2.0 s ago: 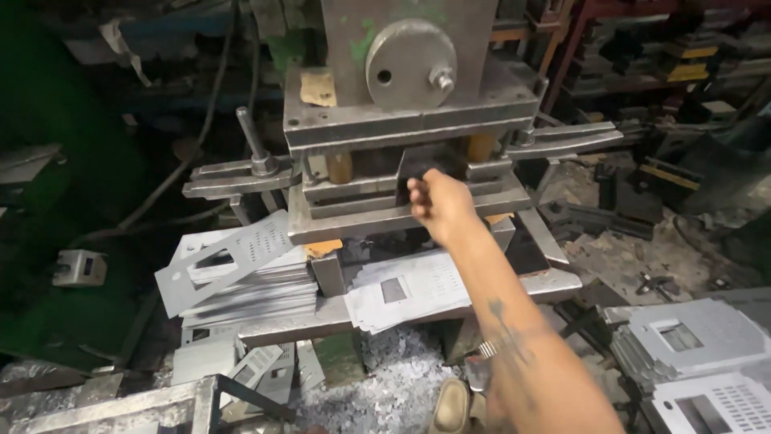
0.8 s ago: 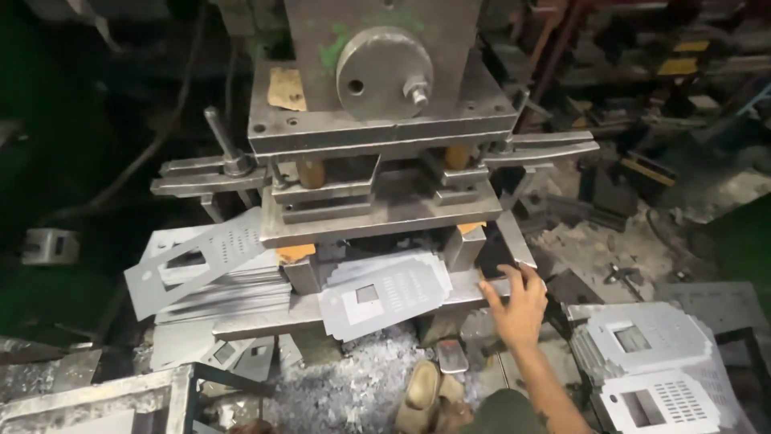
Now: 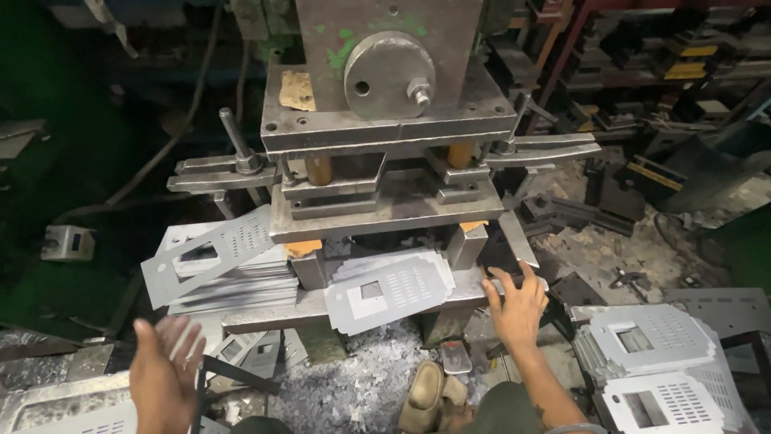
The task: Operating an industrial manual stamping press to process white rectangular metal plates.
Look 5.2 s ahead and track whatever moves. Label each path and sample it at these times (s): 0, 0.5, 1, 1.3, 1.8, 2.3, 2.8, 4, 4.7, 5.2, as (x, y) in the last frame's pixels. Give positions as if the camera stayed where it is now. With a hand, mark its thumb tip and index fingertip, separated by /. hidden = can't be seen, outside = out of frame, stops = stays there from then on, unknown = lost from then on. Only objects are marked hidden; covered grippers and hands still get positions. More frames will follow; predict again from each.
white slotted metal plate: (213, 252) (190, 266) (161, 284) (191, 276) (262, 264) (382, 199) (394, 169) (395, 164) (397, 168) (386, 288)
left hand: (146, 326)/(175, 321) (129, 318)/(143, 315) (96, 346)/(112, 342) (121, 337)/(137, 331) (190, 307)/(205, 302) (317, 224)/(330, 223) (239, 247)/(230, 237) (275, 291)/(234, 238) stops
right hand: (485, 285)/(494, 267) (484, 284)/(500, 262) (485, 286)/(502, 263) (482, 287)/(497, 265) (470, 299)/(490, 281) (404, 212)/(394, 217) (399, 184)/(391, 178) (396, 176)/(391, 184) (399, 187)/(392, 191) (443, 305)/(435, 315)

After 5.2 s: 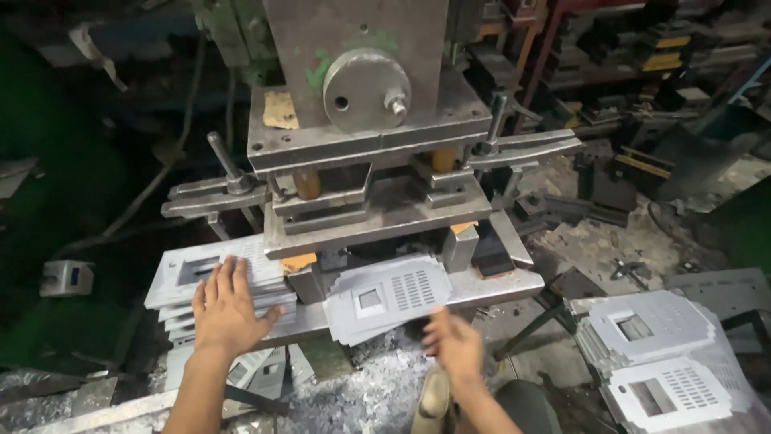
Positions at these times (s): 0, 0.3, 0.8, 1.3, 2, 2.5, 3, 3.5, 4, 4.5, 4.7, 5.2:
white slotted metal plate: (217, 266) (217, 266) (217, 266) (189, 277) (379, 236) (391, 173) (393, 176) (394, 175) (389, 181) (402, 278) (390, 297) (390, 297)
left hand: (281, 308)/(236, 258) (280, 310)/(235, 259) (263, 301)/(228, 264) (134, 306)/(124, 310) (316, 265)/(330, 260) (264, 257)/(281, 254) (283, 301)/(236, 260) (279, 303)/(235, 259) (275, 306)/(229, 262) (243, 280)/(205, 265) (185, 285)/(159, 290) (167, 297)/(165, 299)
right hand: (444, 309)/(437, 320) (487, 246)/(499, 239) (511, 276)/(516, 273) (497, 302)/(516, 279) (412, 271)/(400, 266) (391, 187)/(384, 189) (398, 198)/(393, 195) (398, 195)/(391, 193) (392, 188)/(382, 183) (427, 300)/(421, 303) (430, 324)/(425, 333) (531, 259)/(522, 239)

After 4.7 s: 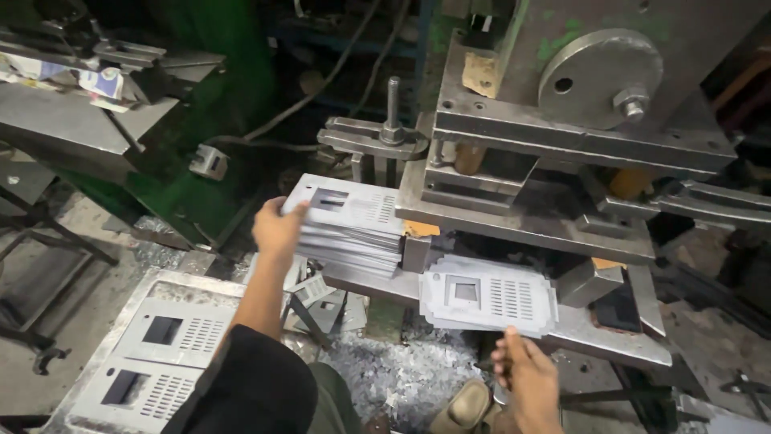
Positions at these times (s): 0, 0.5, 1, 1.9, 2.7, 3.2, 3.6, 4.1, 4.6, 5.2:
white slotted metal plate: (346, 204) (342, 206) (340, 206) (337, 207) (517, 228) (547, 174) (553, 172) (549, 175) (540, 183) (492, 288)
left hand: (306, 203)/(282, 198) (288, 207)/(283, 208) (286, 205)/(282, 206) (275, 211)/(275, 210) (437, 236)/(446, 237) (381, 221)/(384, 217) (372, 248)/(345, 202) (365, 252)/(344, 202) stops
right hand: (517, 336)/(506, 343) (649, 318)/(648, 292) (641, 316)/(637, 292) (650, 319)/(648, 291) (522, 267)/(504, 268) (537, 194)/(531, 189) (534, 197)/(529, 190) (533, 195)/(528, 191) (537, 194)/(532, 186) (510, 324)/(500, 334)

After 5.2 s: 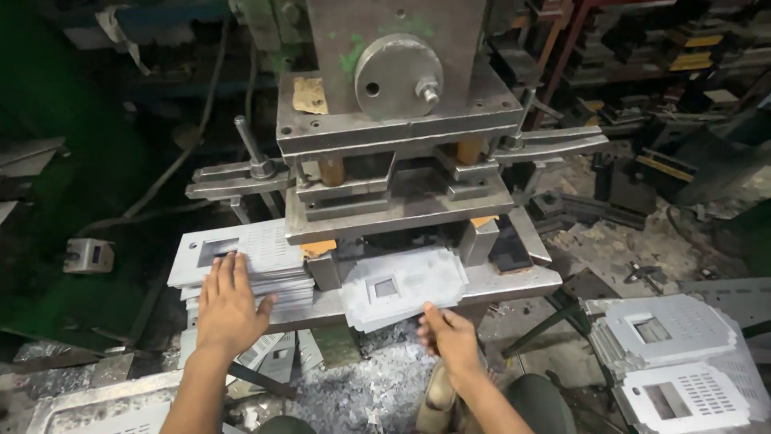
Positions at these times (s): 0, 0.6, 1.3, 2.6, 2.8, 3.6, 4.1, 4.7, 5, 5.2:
white slotted metal plate: (236, 250) (236, 250) (221, 258) (408, 191) (416, 168) (413, 166) (413, 172) (410, 230) (419, 270) (409, 290)
white slotted metal plate: hidden hidden hidden (235, 267) (235, 267) (235, 267) (229, 269) (234, 268) (202, 287) (228, 283)
left hand: (272, 297)/(236, 255) (233, 277)/(197, 258) (145, 302)/(151, 298) (337, 251)/(359, 247) (329, 313)/(346, 309) (155, 330)/(194, 325) (176, 317)/(189, 317) (177, 321)/(192, 321) (140, 344)/(151, 341) (162, 344)/(176, 338)
right hand: (433, 308)/(427, 321) (527, 267)/(521, 242) (453, 373)/(441, 355) (426, 195)/(418, 197) (417, 186)/(411, 183) (416, 188)/(412, 184) (415, 188)/(411, 184) (434, 249)/(429, 257) (444, 291)/(438, 298) (431, 314)/(425, 326)

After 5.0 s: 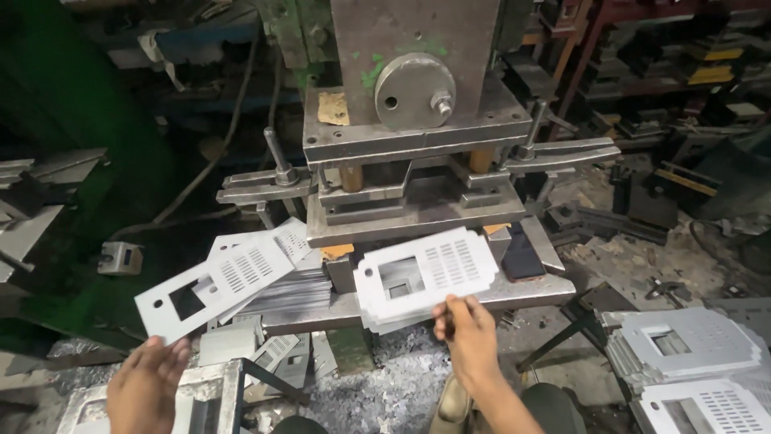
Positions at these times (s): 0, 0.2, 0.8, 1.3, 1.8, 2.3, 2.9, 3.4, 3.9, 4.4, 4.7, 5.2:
white slotted metal plate: (424, 270) (415, 288) (415, 288) (415, 288) (415, 288) (415, 288) (415, 288) hidden hidden hidden hidden hidden
white slotted metal plate: (217, 288) (241, 285) (430, 181) (429, 175) (425, 172) (423, 178) (424, 261) (411, 290) stops
white slotted metal plate: (283, 239) (283, 239) (283, 239) (283, 239) (258, 256) (248, 274) (225, 302) (406, 232) (424, 174) stops
left hand: (156, 342)/(166, 340) (177, 342)/(191, 337) (357, 258)/(374, 259) (256, 354)/(271, 353) (212, 311)/(226, 311) (199, 330)/(210, 330) (177, 363)/(188, 361) (338, 261)/(350, 264) (326, 305)/(340, 305) (211, 336)/(216, 334) (197, 269)/(179, 279) (202, 274)/(194, 274)
right hand: (451, 297)/(445, 303) (439, 320)/(432, 332) (422, 199)/(416, 204) (430, 194)/(424, 189) (428, 191)/(421, 188) (429, 191)/(423, 188) (452, 287)/(446, 293) (439, 282)/(422, 283) (423, 193)/(414, 194) stops

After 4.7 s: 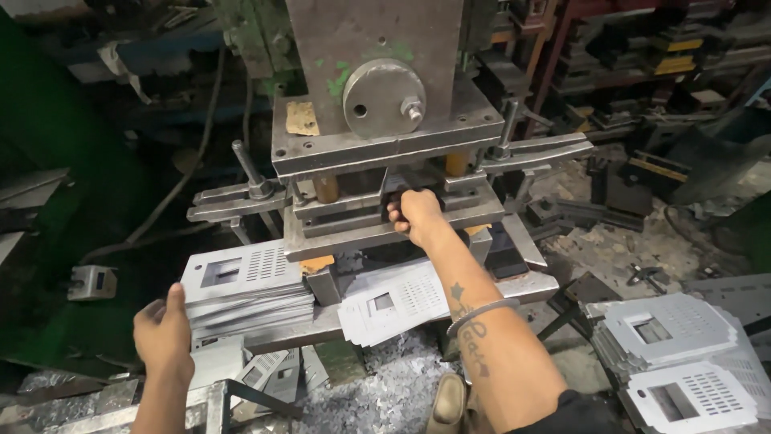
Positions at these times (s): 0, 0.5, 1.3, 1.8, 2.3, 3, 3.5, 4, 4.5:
white slotted metal plate: (404, 180) (402, 180) (400, 184) (389, 199) (404, 298) stops
white slotted metal plate: (240, 269) (236, 263) (240, 263) (235, 279) (276, 296) (409, 179) stops
left hand: (175, 292)/(157, 303) (182, 297)/(174, 297) (175, 293)/(172, 303) (168, 342)/(174, 338) (204, 353)/(220, 344) (328, 299)/(343, 291) (236, 381)/(246, 379) (179, 296)/(168, 309) (157, 326)/(151, 332)
right hand: (404, 202)/(396, 199) (404, 202)/(394, 199) (403, 200)/(394, 197) (407, 206)/(400, 211) (433, 327)/(425, 339) (409, 199)/(402, 203) stops

